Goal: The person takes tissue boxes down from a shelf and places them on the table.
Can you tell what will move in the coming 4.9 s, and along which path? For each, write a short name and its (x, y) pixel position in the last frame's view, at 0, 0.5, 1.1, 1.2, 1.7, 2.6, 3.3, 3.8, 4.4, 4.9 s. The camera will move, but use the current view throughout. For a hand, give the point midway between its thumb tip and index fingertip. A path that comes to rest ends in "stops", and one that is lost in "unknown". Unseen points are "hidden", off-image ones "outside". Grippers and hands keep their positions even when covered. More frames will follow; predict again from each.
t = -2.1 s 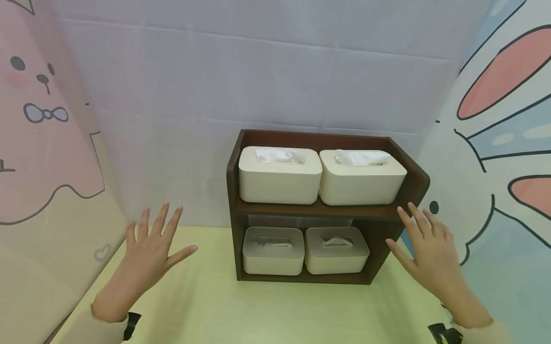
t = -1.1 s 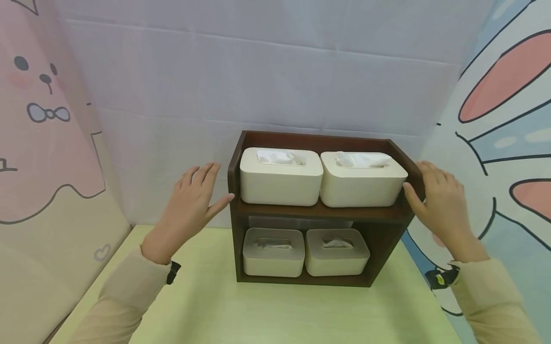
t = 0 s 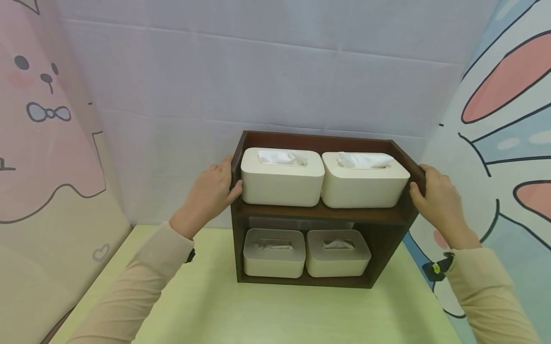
dark brown wooden shelf: (319, 211) (318, 210) (319, 210) (319, 210) (315, 211) (299, 211) (282, 211) stops
left hand: (234, 169) (234, 169) (233, 170) (233, 170) (227, 170) (207, 170) (190, 169) (190, 169) (189, 169) (195, 160)
right hand: (417, 175) (417, 175) (417, 175) (417, 175) (412, 175) (393, 175) (377, 173) (376, 173) (375, 172) (373, 164)

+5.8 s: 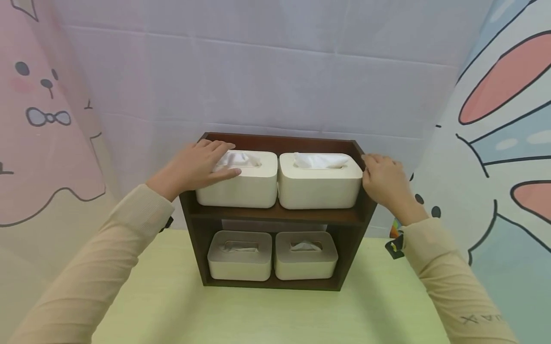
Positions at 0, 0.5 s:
left hand: (235, 159) (240, 169)

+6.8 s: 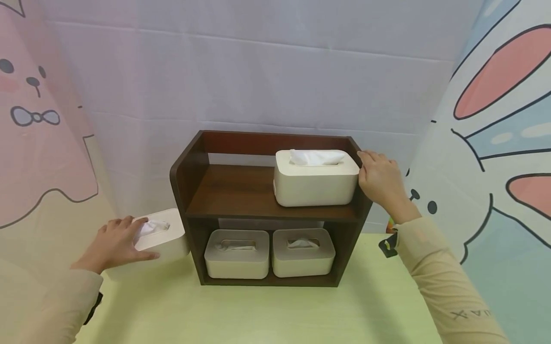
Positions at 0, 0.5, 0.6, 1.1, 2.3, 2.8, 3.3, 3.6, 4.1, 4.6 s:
cream tissue box: (148, 243) (154, 263) (154, 266) (158, 273) (154, 267) (154, 261) (155, 261) (158, 264) stops
left hand: (150, 238) (158, 258) (159, 261) (163, 269) (146, 267) (144, 263) (137, 258) (141, 246) (149, 211) (155, 170)

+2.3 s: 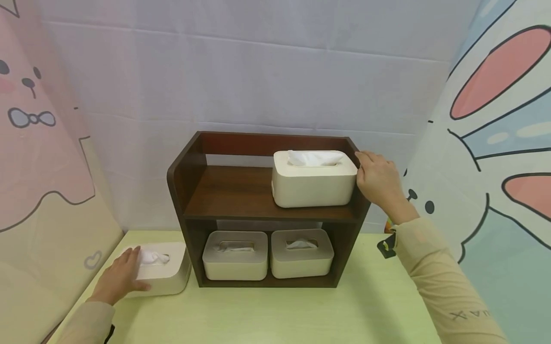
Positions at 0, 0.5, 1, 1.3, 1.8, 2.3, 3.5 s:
left hand: (143, 268) (141, 264) (134, 260) (138, 247) (146, 212) (152, 171) unknown

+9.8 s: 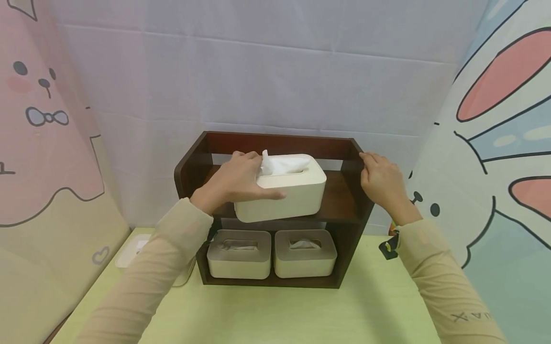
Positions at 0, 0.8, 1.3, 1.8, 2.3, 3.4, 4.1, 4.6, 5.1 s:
cream tissue box: (278, 187) (245, 198) (220, 213) (208, 228) (202, 249) (193, 294) (170, 305) (161, 309) (157, 310)
left hand: (273, 179) (236, 192) (209, 213) (197, 225) (188, 248) (181, 297) (161, 309) (150, 314) (140, 321)

